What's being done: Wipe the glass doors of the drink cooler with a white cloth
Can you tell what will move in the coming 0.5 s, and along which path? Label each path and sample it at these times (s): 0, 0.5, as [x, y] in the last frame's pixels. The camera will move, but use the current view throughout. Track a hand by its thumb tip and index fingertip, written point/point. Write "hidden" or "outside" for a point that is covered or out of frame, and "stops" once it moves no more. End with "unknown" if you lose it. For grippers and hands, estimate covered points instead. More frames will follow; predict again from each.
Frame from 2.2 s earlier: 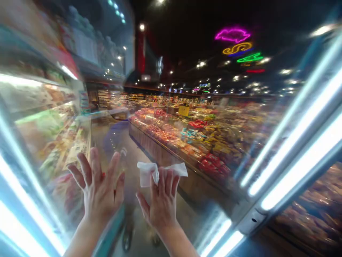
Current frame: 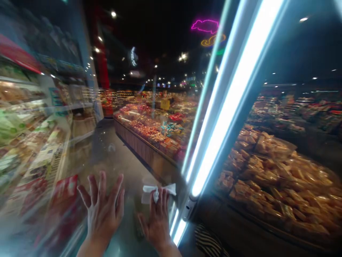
white cloth: [158, 193] [109, 176]
left hand: [119, 191]/[119, 177] [64, 202]/[52, 187]
right hand: [146, 199]/[159, 180] [96, 197]/[94, 179]

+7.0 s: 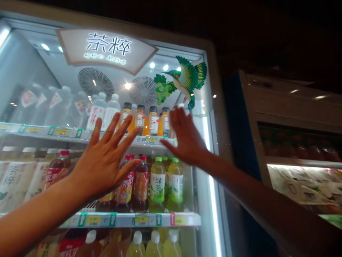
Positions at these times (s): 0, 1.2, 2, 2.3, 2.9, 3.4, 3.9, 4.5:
white cloth: hidden hidden hidden hidden [148, 134] [105, 167] outside [46, 203]
left hand: [138, 160]/[143, 128] outside [35, 153]/[25, 123] [70, 161]/[69, 132] [116, 177]/[120, 144] [63, 217]/[60, 188] [25, 240]/[23, 210] outside
right hand: [154, 154]/[161, 118] outside [64, 135]/[77, 101] [111, 144]/[126, 112] [133, 173]/[142, 139] [86, 199]/[100, 169] [30, 247]/[53, 206] [2, 248]/[27, 206]

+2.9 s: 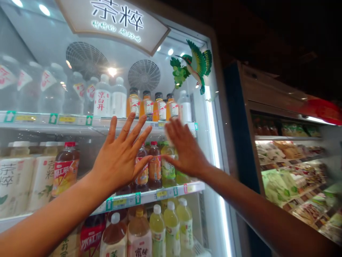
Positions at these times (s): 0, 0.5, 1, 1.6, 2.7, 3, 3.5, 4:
white cloth: [177, 114] [139, 149] [99, 241] [78, 193] [194, 164] [211, 165] [98, 131] hidden
left hand: [152, 157]/[152, 126] [105, 202]/[104, 172] [63, 234]/[59, 203] [25, 253]/[16, 219] [132, 238]/[144, 212] [109, 248]/[113, 217] outside/[11, 220] outside
right hand: [163, 153]/[171, 119] [124, 182]/[137, 150] [75, 236]/[92, 194] [41, 246]/[60, 200] [178, 194]/[193, 173] [196, 191]/[210, 170] [78, 186]/[93, 138] outside

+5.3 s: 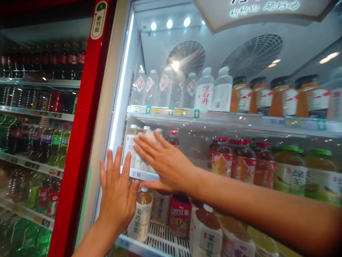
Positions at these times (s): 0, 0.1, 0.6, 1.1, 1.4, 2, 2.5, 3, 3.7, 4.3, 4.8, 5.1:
white cloth: [151, 141] [158, 151] [175, 149] [176, 148] [177, 148] [176, 148] [181, 143] [187, 137] [306, 213] outside outside outside
left hand: [135, 179]/[131, 154] [139, 173]/[134, 149] [146, 161]/[141, 146] [146, 164]/[141, 147] [146, 164]/[141, 147] [146, 167]/[142, 149] [128, 178]/[116, 152] [149, 192]/[145, 168] outside/[284, 237] outside outside outside
right hand: [141, 185]/[137, 146] [151, 192]/[145, 152] [166, 188]/[160, 152] [166, 190]/[161, 152] [166, 189]/[161, 151] [166, 194]/[161, 155] [131, 195]/[123, 158] [161, 190]/[167, 154] [262, 246]/[301, 227] outside outside outside

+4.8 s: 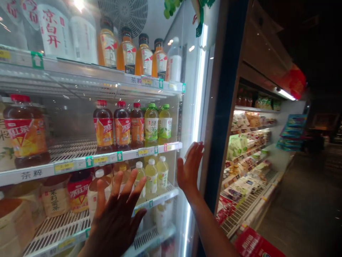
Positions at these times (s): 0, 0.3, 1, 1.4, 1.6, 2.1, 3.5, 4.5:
white cloth: [192, 150] [162, 171] [40, 224] outside outside [33, 177] hidden [7, 247]
left hand: [144, 209]/[143, 181] [119, 223]/[117, 195] outside outside unknown
right hand: [172, 175]/[190, 159] [137, 200]/[155, 177] outside outside outside outside [159, 212]/[176, 197] outside

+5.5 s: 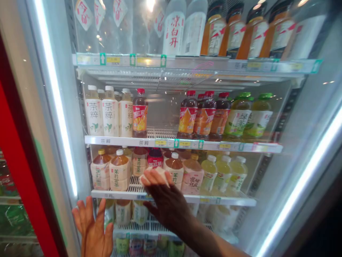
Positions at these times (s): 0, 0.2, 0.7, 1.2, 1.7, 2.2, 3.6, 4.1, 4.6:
white cloth: [154, 178] [162, 178] [186, 175] [218, 172] [180, 121] hidden [156, 100] [182, 139] [166, 122]
left hand: [106, 219]/[101, 204] [126, 213]/[126, 198] [157, 207]/[168, 198] [161, 179]/[170, 161] [141, 152]/[148, 128] [113, 157]/[111, 134] [163, 127]/[177, 103] [179, 155]/[197, 134] [174, 146]/[189, 125]
right hand: [143, 212]/[140, 191] [172, 223]/[167, 205] [240, 196]/[275, 186] [209, 190]/[217, 161] [175, 159]/[163, 125] [116, 121]/[105, 77] [210, 150]/[203, 132] [211, 151]/[205, 132] [210, 151]/[206, 131]

